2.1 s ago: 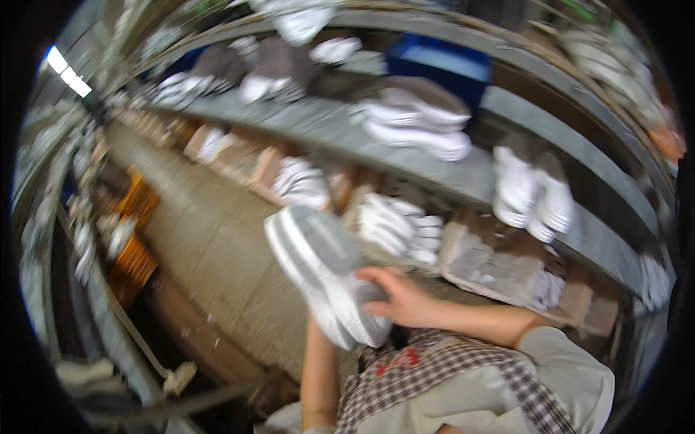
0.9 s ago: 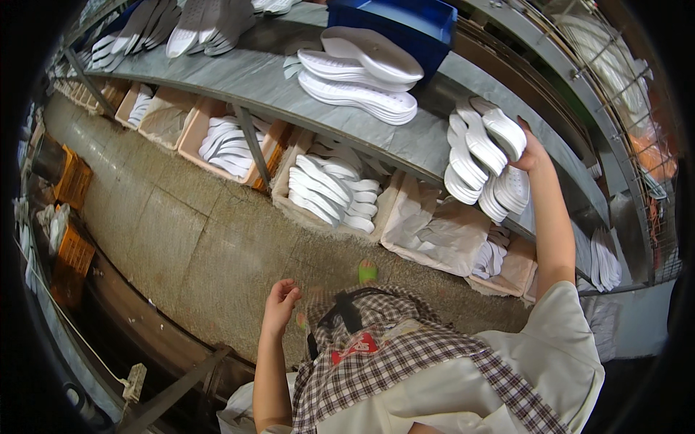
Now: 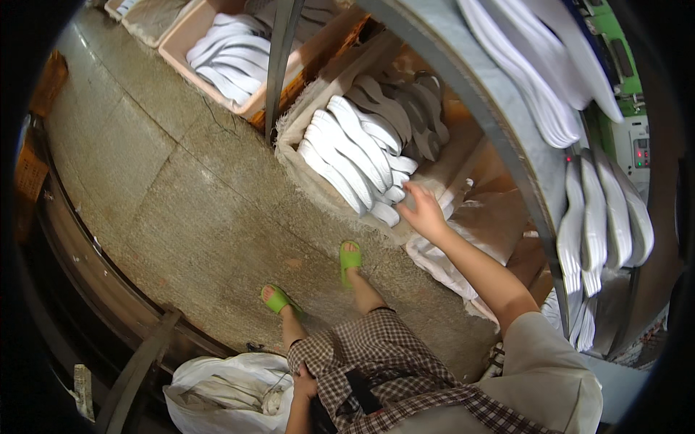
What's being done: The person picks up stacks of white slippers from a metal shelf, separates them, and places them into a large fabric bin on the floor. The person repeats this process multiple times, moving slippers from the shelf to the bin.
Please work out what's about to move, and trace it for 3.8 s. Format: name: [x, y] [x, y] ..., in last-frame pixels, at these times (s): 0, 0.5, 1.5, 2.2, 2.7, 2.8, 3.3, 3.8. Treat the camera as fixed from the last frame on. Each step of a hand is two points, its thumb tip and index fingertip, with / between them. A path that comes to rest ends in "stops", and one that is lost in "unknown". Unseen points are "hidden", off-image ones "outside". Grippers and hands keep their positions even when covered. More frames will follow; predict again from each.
bunch of white slipper soles: [345, 152] [345, 152] [363, 145] [458, 235] [425, 231] stops
left hand: [324, 374]/[298, 361] [357, 357]/[326, 356] [357, 379]/[339, 370] [371, 377]/[349, 370] [392, 375]/[377, 376] [394, 374]/[378, 376] [395, 369]/[378, 367] [401, 368]/[386, 361]
right hand: [399, 206]/[403, 186] [355, 204]/[359, 159] [406, 170]/[411, 146] [481, 256]/[490, 240] [422, 248]/[432, 232] [424, 245]/[435, 228] [418, 226]/[431, 203] [415, 228]/[419, 213]

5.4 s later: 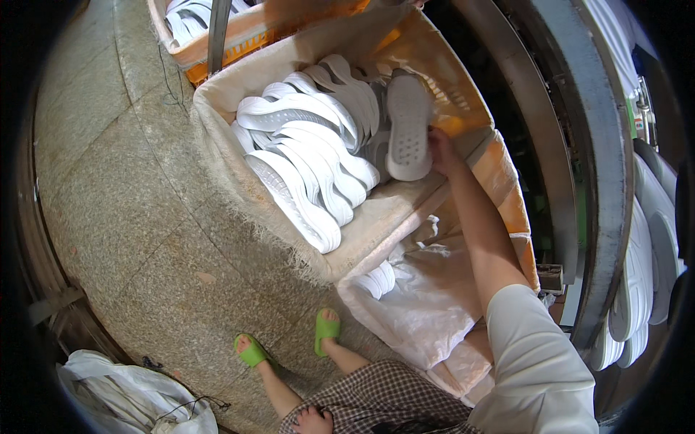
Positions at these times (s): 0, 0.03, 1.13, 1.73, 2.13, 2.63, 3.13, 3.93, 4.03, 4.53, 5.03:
white slipper sole: [408, 125] [402, 127] [384, 144] [392, 145] [396, 145] [402, 146] [402, 146] [402, 146] [402, 146] [402, 146] [387, 195]
white slipper sole: hidden hidden hidden hidden hidden outside [433, 292] hidden hidden hidden hidden
left hand: [328, 410]/[314, 408] [327, 410]/[314, 408] [320, 412]/[306, 407] [299, 364]/[262, 334] [422, 428]/[393, 397] outside/[328, 433] [319, 408]/[301, 392] [330, 404]/[317, 395] [330, 403]/[318, 395] [320, 399]/[309, 391] [303, 378]/[285, 365]
right hand: [425, 130]/[415, 129] [422, 131]/[412, 131] [394, 167]/[404, 150] unknown

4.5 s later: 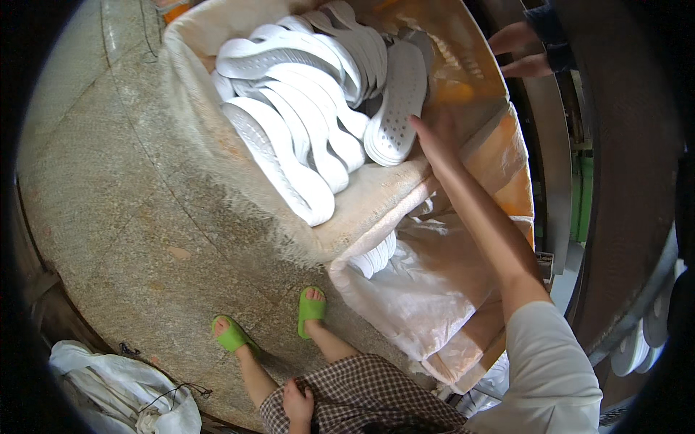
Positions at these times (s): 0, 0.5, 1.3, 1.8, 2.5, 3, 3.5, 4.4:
white slipper sole: [396, 103] [385, 161] [271, 343] [255, 341] [220, 341] [219, 323] [211, 303] [215, 380]
white slipper sole: hidden hidden [416, 75] [445, 93] [223, 298] [238, 265] [232, 244] [230, 361]
pair of white slipper soles: hidden hidden hidden [410, 65] [410, 65] [426, 75] [422, 73] [454, 269]
left hand: [305, 390]/[293, 381] [287, 375]/[265, 359] [280, 355]/[256, 345] [248, 358]/[239, 342] [208, 345]/[211, 325] [217, 325]/[232, 321] [204, 310]/[221, 297] [213, 384]/[225, 367]
right hand: [414, 123]/[436, 111] [397, 198]/[397, 175] [374, 89]/[401, 81] [443, 101]/[454, 100] [401, 98]/[427, 94] [435, 72]/[434, 75] [424, 73]/[431, 75] [464, 272]/[487, 240]

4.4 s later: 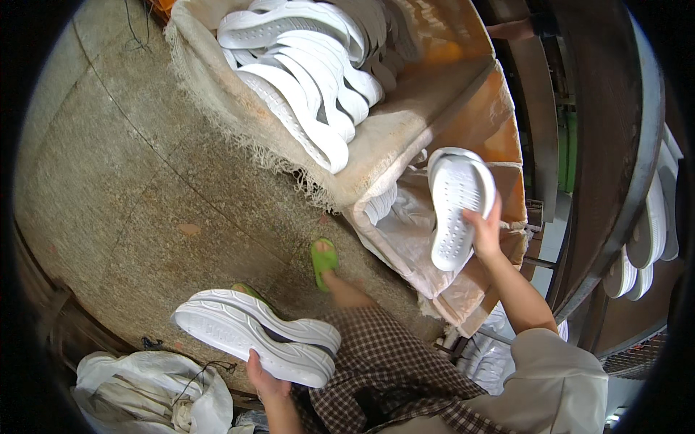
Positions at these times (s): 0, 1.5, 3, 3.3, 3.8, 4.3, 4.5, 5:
white slipper sole: [250, 345] [359, 329] [423, 172] stops
white slipper sole: [269, 318] [365, 290] [415, 175] stops
pair of white slipper soles: [458, 206] [401, 189] stops
white slipper sole: [294, 117] [294, 117] [294, 117] [278, 116] [482, 166] [426, 161] [423, 164] [430, 169]
left hand: [250, 350]/[257, 330] [374, 333]/[362, 314] [339, 327]/[323, 318] [320, 334]/[302, 325] [325, 335]/[310, 327] [346, 320]/[339, 314] [349, 315]/[345, 311] [324, 330]/[317, 325]
right hand: [466, 210]/[483, 181] [429, 269]/[419, 235] [418, 177]/[437, 154] [306, 143]/[313, 109] [471, 193]/[484, 181] [426, 179]/[433, 158] [414, 168]/[428, 152] [427, 171]/[440, 156]

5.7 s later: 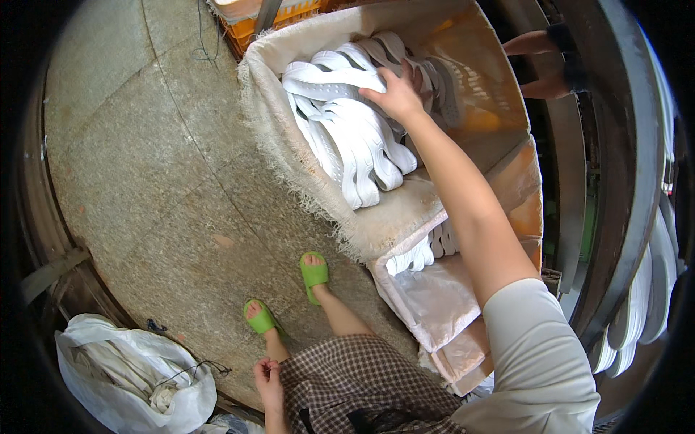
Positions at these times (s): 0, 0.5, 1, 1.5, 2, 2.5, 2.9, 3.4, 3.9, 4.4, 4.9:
large bunch of white slipper soles: [350, 71] [362, 79] [354, 80] [369, 80] [472, 146] [495, 234] [469, 187] [452, 182] [462, 214] hidden hidden
left hand: [274, 363]/[271, 359] [302, 341]/[300, 338] [300, 344]/[298, 341] [288, 357]/[286, 354] [280, 367]/[279, 362] [290, 376]/[289, 372] [336, 365]/[333, 363] [338, 364]/[331, 361] [339, 361]/[333, 359] [343, 357]/[339, 354] [329, 352]/[325, 350]
right hand: [369, 90]/[384, 68] [397, 124]/[413, 94] [383, 119]/[401, 92] [408, 109]/[425, 91] [505, 211]/[531, 200] [505, 266]/[522, 260] [467, 214]/[478, 204] [461, 190]/[475, 177] [459, 185]/[468, 175] [447, 195]/[459, 184] [423, 211]/[437, 185]

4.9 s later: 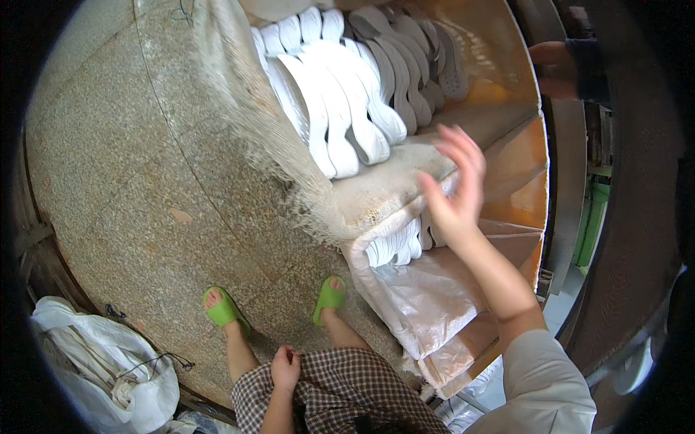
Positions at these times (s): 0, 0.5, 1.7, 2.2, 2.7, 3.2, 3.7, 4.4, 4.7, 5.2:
bunch of white slipper soles: [339, 106] [340, 106] [486, 220] [481, 213] [480, 205] [470, 213] [468, 221] [470, 213] [472, 207] hidden
left hand: [295, 354]/[291, 351] [282, 351]/[278, 347] [298, 356]/[296, 354] [303, 359]/[301, 358] [314, 357]/[312, 356] [313, 356]/[311, 354] [309, 354]/[306, 352] [277, 341]/[268, 331] [267, 339]/[260, 330] [280, 327]/[273, 319]
right hand: [418, 178]/[439, 143] [312, 101]/[347, 44] [498, 215]/[518, 188] [473, 175]/[489, 159] [487, 192]/[502, 187] [480, 188]/[493, 186] [475, 200]/[489, 194] [444, 181]/[450, 158] [460, 105]/[470, 91] [454, 82]/[466, 76]

